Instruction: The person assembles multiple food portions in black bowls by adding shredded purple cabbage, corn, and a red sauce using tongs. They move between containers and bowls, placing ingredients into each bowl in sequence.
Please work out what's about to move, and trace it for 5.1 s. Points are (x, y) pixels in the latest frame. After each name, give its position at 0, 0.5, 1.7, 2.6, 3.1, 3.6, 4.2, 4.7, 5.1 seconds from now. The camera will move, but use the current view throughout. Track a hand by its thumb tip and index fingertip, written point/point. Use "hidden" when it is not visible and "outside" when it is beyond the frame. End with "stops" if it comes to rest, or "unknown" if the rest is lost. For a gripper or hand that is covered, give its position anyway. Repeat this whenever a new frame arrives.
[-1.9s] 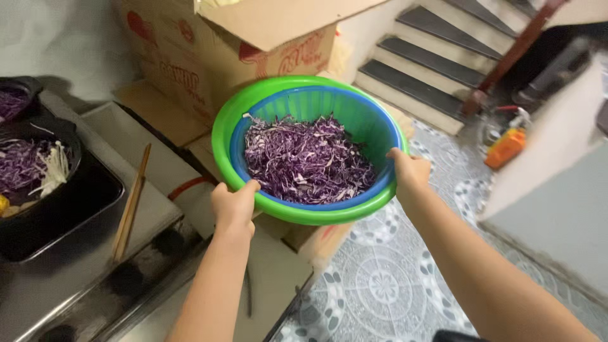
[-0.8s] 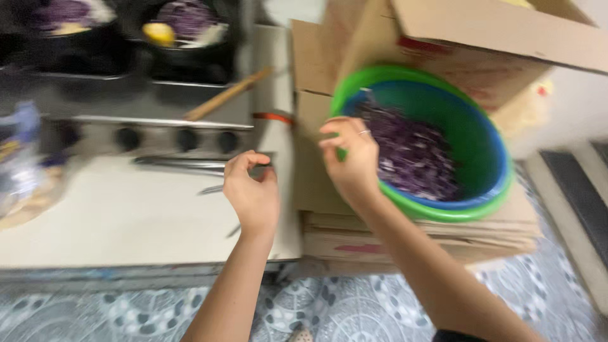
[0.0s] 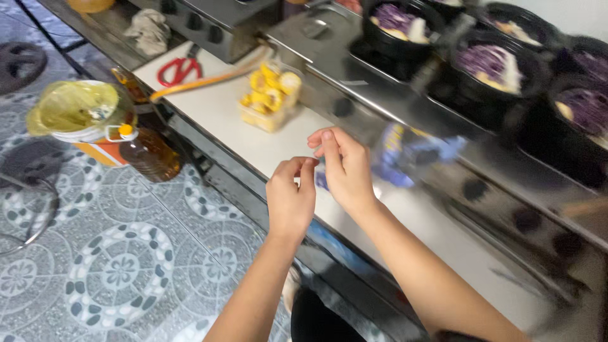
rectangular steel pan lid: (318, 33) (318, 33) (325, 49) (260, 33) outside outside (221, 14) stops
left hand: (307, 162)/(311, 162) (251, 86)/(255, 91) (289, 75)/(285, 73) (214, 55)/(217, 61) (181, 29)/(181, 34) (211, 19)/(203, 23) (225, 20)/outside (256, 42)/(239, 18) (335, 78)/(337, 42)
right hand: (326, 131)/(313, 140) (263, 54)/(257, 68) (334, 47)/(341, 61) (258, 35)/(268, 43) outside/(228, 6) outside (245, 0)/(251, 3) (273, 30)/(281, 31) (356, 57)/(363, 48)

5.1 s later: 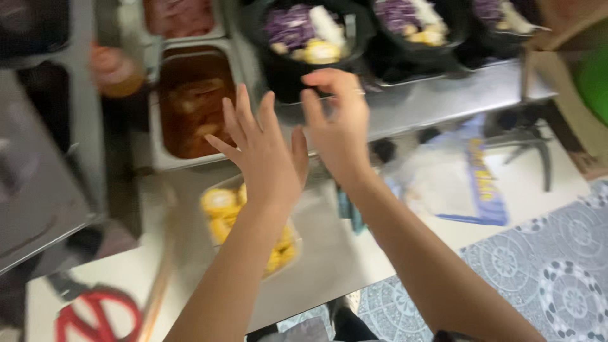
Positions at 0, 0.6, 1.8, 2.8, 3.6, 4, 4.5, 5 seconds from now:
long metal tongs: (503, 139) (503, 142) (553, 56) (249, 95) (247, 88) (238, 93) (253, 91) (273, 112)
left hand: (298, 131)/(270, 93) (441, 145)/(423, 122) (304, 126)/(279, 110) (218, 163)/(183, 143) (229, 174)/(174, 143) stops
right hand: (309, 96)/(311, 82) (472, 146)/(480, 131) (505, 78)/(547, 33) (274, 98)/(267, 91) (277, 99)/(258, 94) (259, 100)/(257, 97) (281, 101)/(267, 95) (287, 118)/(277, 119)

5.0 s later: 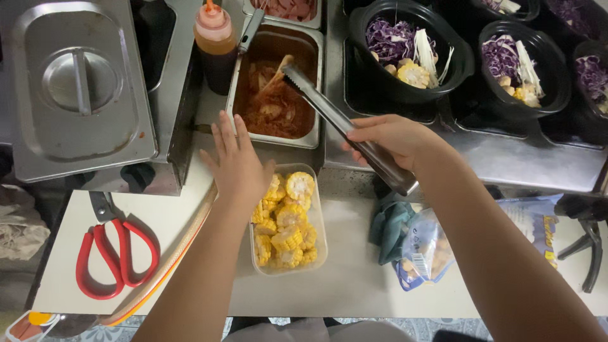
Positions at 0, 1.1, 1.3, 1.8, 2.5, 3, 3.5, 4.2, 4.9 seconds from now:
long metal tongs: (346, 127) (477, 87) (456, 91) (420, 65) (309, 80) (327, 76) (343, 78) (470, 91) (368, 89)
strip of red kimchi: (275, 78) (415, 28) (388, 46) (376, 43) stops
small piece of red kimchi: hidden hidden hidden hidden hidden hidden (280, 46) (408, 37) hidden
left hand: (271, 166)/(234, 116) (337, 129)/(311, 90) (339, 136)/(310, 99) (303, 137)/(269, 104) (281, 160)/(241, 112) (283, 163)/(244, 113) (279, 157)/(242, 110) (355, 115)/(314, 66) (310, 133)/(263, 92)
right hand: (351, 134)/(340, 131) (486, 112)/(476, 96) (470, 120)/(469, 91) (431, 98)/(431, 74) (322, 95)/(321, 92) (341, 88)/(340, 84) (352, 97)/(343, 84) (480, 122)/(478, 94) (383, 119)/(384, 92)

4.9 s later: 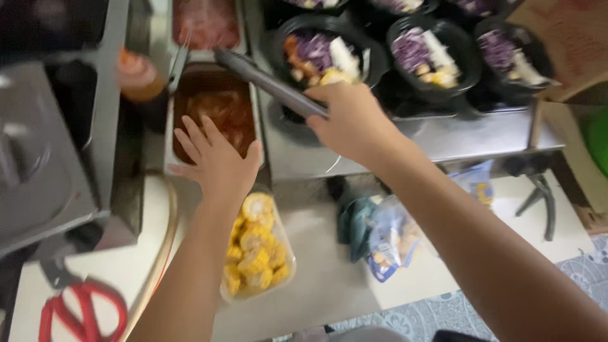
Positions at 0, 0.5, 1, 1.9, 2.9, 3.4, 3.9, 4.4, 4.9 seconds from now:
long metal tongs: (293, 98) (265, 124) (266, 124) (292, 131) (468, 83) (373, 67) (258, 116) (259, 113) (269, 111)
chunk of red kimchi: hidden hidden hidden (207, 90) (407, 68) hidden hidden hidden hidden
left hand: (257, 148)/(202, 120) (239, 166)/(178, 138) (241, 168)/(185, 140) (240, 141)/(185, 112) (388, 118)/(341, 87) (318, 124)/(257, 105) (235, 175)/(174, 152) (233, 173)/(180, 149) (230, 170)/(176, 146)
right hand: (313, 122)/(309, 97) (283, 129)/(280, 123) (282, 129)/(281, 125) (298, 144)/(291, 134) (480, 95)/(469, 82) (392, 86)/(375, 63) (280, 128)/(274, 124) (276, 120)/(273, 118) (277, 123)/(267, 108)

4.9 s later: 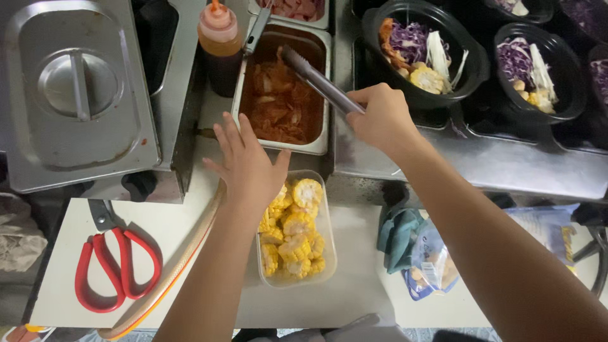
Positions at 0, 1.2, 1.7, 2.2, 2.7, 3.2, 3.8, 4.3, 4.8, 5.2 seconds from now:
long metal tongs: (344, 102) (330, 110) (346, 115) (339, 109) (348, 114) (395, 88) outside (523, 103) (497, 96) (562, 86)
strip of red kimchi: hidden hidden hidden hidden hidden (306, 40) (472, 77) (472, 77) (457, 73) (517, 47)
left hand: (286, 154)/(237, 117) (299, 160)/(253, 122) (299, 159)/(251, 121) (297, 156)/(249, 119) (299, 155)/(251, 117) (340, 119)/(285, 71) (521, 162)/(494, 103) (491, 161)/(472, 115) (439, 153)/(405, 109) (463, 158)/(431, 111)
right hand: (350, 116)/(342, 97) (342, 124)/(338, 119) (350, 129)/(340, 109) (349, 123)/(340, 100) (358, 131)/(347, 112) (403, 111)/(404, 78) outside (533, 126)/(523, 95) (511, 111)/(488, 87) (566, 109)/(567, 79)

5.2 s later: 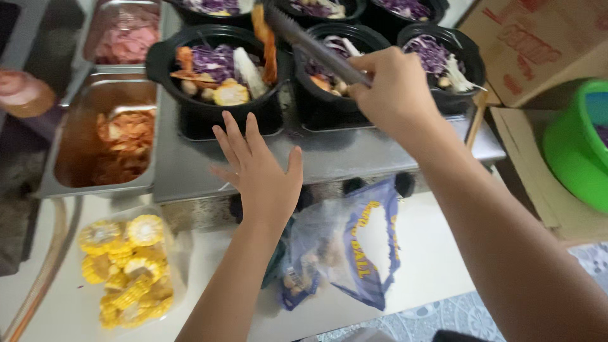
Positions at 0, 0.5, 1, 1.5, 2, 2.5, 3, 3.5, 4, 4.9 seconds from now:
long metal tongs: (344, 68) (399, 97) (388, 86) (190, 98) (179, 128) (172, 123) (168, 118) (173, 131) (171, 137) (176, 137)
strip of red kimchi: (267, 46) (334, 67) (332, 83) hidden hidden hidden hidden hidden hidden hidden
strip of red kimchi: hidden hidden hidden hidden hidden hidden (84, 109) (88, 95) (72, 104) (77, 101)
left hand: (297, 152)/(249, 116) (348, 157)/(309, 116) (320, 147)/(277, 106) (180, 164)/(112, 138) (153, 195)/(82, 167) (159, 207)/(96, 172) (157, 206)/(96, 172) (155, 206)/(97, 172) stops
right hand: (355, 88)/(347, 62) (409, 115)/(399, 90) (402, 101)/(389, 82) (213, 121)/(206, 97) (195, 139)/(196, 131) (189, 135)/(186, 127) (177, 127)/(166, 113) (180, 146)/(179, 134) (172, 149)/(174, 141) (189, 153)/(179, 130)

